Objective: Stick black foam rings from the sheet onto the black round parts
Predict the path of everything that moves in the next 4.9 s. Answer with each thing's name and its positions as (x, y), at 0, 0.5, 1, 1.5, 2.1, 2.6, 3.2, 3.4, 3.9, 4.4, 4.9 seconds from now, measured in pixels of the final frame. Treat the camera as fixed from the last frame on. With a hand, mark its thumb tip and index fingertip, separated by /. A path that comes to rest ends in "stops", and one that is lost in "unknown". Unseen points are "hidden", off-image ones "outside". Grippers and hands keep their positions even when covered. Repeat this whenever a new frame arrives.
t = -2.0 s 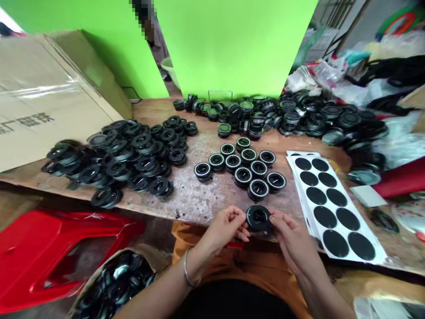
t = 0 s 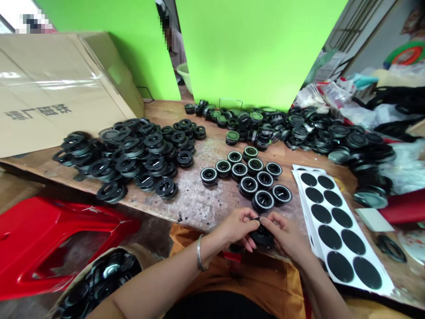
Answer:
black round part: (262, 234) (204, 177) (129, 129) (134, 133) stops
black foam ring: (262, 231) (200, 176) (123, 127) hidden hidden hidden hidden hidden hidden hidden hidden
left hand: (265, 224)/(259, 223) (197, 171)/(195, 174) (140, 132)/(134, 127) (247, 220)/(253, 219) (252, 228)/(250, 228) (251, 235)/(247, 235) (249, 242)/(243, 242) (244, 234)/(239, 237) (249, 237)/(246, 239) (250, 249)/(242, 246) (230, 207)/(227, 210)

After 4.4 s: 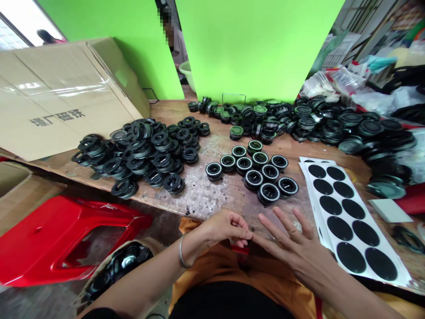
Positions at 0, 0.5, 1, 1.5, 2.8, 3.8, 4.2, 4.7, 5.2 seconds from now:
black round part: (214, 170) (214, 170) (217, 175) (248, 201) (251, 202) (249, 200) stops
left hand: (255, 238)/(248, 236) (235, 199)/(232, 202) (227, 180)/(220, 167) (255, 206)/(252, 189) (255, 211)/(252, 191) (237, 202)/(240, 196) (238, 200)/(238, 194) (235, 200)/(235, 194) (233, 201)/(234, 195)
right hand: (280, 244)/(252, 234) (291, 247)/(288, 251) (382, 222)/(379, 215) unknown

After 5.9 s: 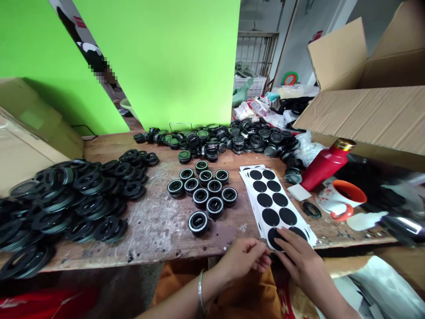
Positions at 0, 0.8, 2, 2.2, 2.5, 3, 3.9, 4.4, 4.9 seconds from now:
black round part: (198, 222) (198, 222) (198, 222) (198, 222) (198, 222) (198, 222) (198, 222) (199, 227) (207, 240)
black foam ring: (276, 238) (276, 238) (269, 239) (269, 236) (266, 236) (299, 272) (208, 236) (219, 230) (209, 243)
white sheet of black foam rings: (274, 204) (274, 204) (270, 204) (270, 202) (270, 203) (268, 204) (263, 209) stops
left hand: (268, 243)/(269, 257) (263, 227)/(262, 234) (273, 228)/(268, 230) (268, 221)/(264, 230) (267, 219)/(262, 225) (264, 219)/(260, 221) (201, 247)/(202, 248) (198, 240)/(183, 211) (195, 251)/(194, 237)
right hand: (281, 252)/(275, 242) (281, 243)/(278, 242) (273, 231)/(272, 228) (271, 229)/(269, 225) (271, 230)/(268, 229) (288, 250)/(299, 264) (216, 243)/(221, 244) (222, 234)/(227, 239) (216, 238)/(219, 241)

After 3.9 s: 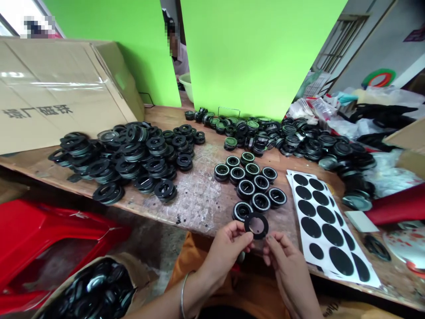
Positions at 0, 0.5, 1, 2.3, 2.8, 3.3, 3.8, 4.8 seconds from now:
black round part: (242, 212) (242, 213) (248, 228) (251, 232) (251, 232) (251, 231) (250, 231) (225, 207)
black foam ring: (256, 226) (268, 224) (255, 232) (251, 230) (251, 229) (251, 229) (250, 228) (224, 206)
left hand: (256, 235)/(252, 235) (243, 226)/(234, 194) (241, 234)/(240, 221) (242, 223)/(239, 228) (243, 223)/(238, 227) (245, 225)/(238, 227) (246, 226)/(242, 221) (219, 201)/(216, 202)
right hand: (267, 236)/(267, 239) (277, 230)/(277, 236) (268, 231)/(267, 235) (261, 227)/(260, 227) (260, 227)/(260, 227) (260, 228)/(264, 234) (259, 230)/(267, 238) unknown

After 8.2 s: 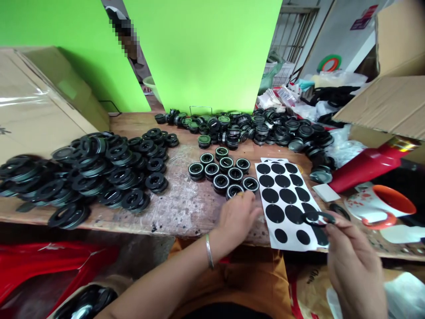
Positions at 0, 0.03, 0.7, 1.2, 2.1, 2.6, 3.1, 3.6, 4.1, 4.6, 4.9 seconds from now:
black round part: (234, 192) (234, 190) (217, 210) (217, 210) (215, 217) (217, 217) stops
black foam ring: (317, 218) (313, 218) (231, 230) (221, 214) stops
left hand: (261, 210)/(254, 206) (253, 207)/(249, 198) (232, 235)/(228, 230) (219, 225)/(217, 221) (207, 210)/(207, 217) (207, 211)/(208, 218) (208, 212)/(208, 218) (208, 212)/(207, 218) (209, 212)/(206, 218) (209, 212)/(207, 218) (211, 213)/(207, 212)
right hand: (321, 223)/(320, 217) (321, 223)/(320, 217) (245, 222)/(236, 223) (229, 226)/(230, 228) (223, 214)/(224, 214) (224, 213)/(224, 213) (224, 213)/(223, 213) (224, 212)/(224, 211) (223, 213)/(224, 211) (224, 215)/(226, 216) (226, 215)/(229, 221)

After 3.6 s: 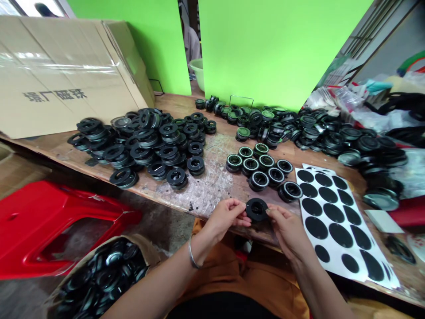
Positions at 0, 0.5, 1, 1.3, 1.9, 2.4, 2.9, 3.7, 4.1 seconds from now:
black round part: (256, 212) (257, 212) (257, 212) (256, 212) (256, 215) (243, 204) (191, 149) stops
black foam ring: (256, 209) (257, 210) (257, 210) (256, 210) (256, 212) (243, 201) (190, 147) stops
left hand: (249, 204)/(245, 209) (250, 204)/(244, 209) (251, 204)/(245, 209) (251, 205)/(245, 203) (256, 205)/(253, 206) (242, 191)/(237, 195) (203, 161)/(195, 156) (343, 238)/(326, 230) (330, 242)/(323, 238)
right hand: (266, 209)/(264, 207) (265, 209)/(264, 207) (265, 211)/(266, 212) (266, 212)/(268, 219) (260, 201)/(266, 209) (265, 207)/(266, 215) (344, 240)/(340, 241) (350, 263)/(347, 247) (334, 234)/(330, 239)

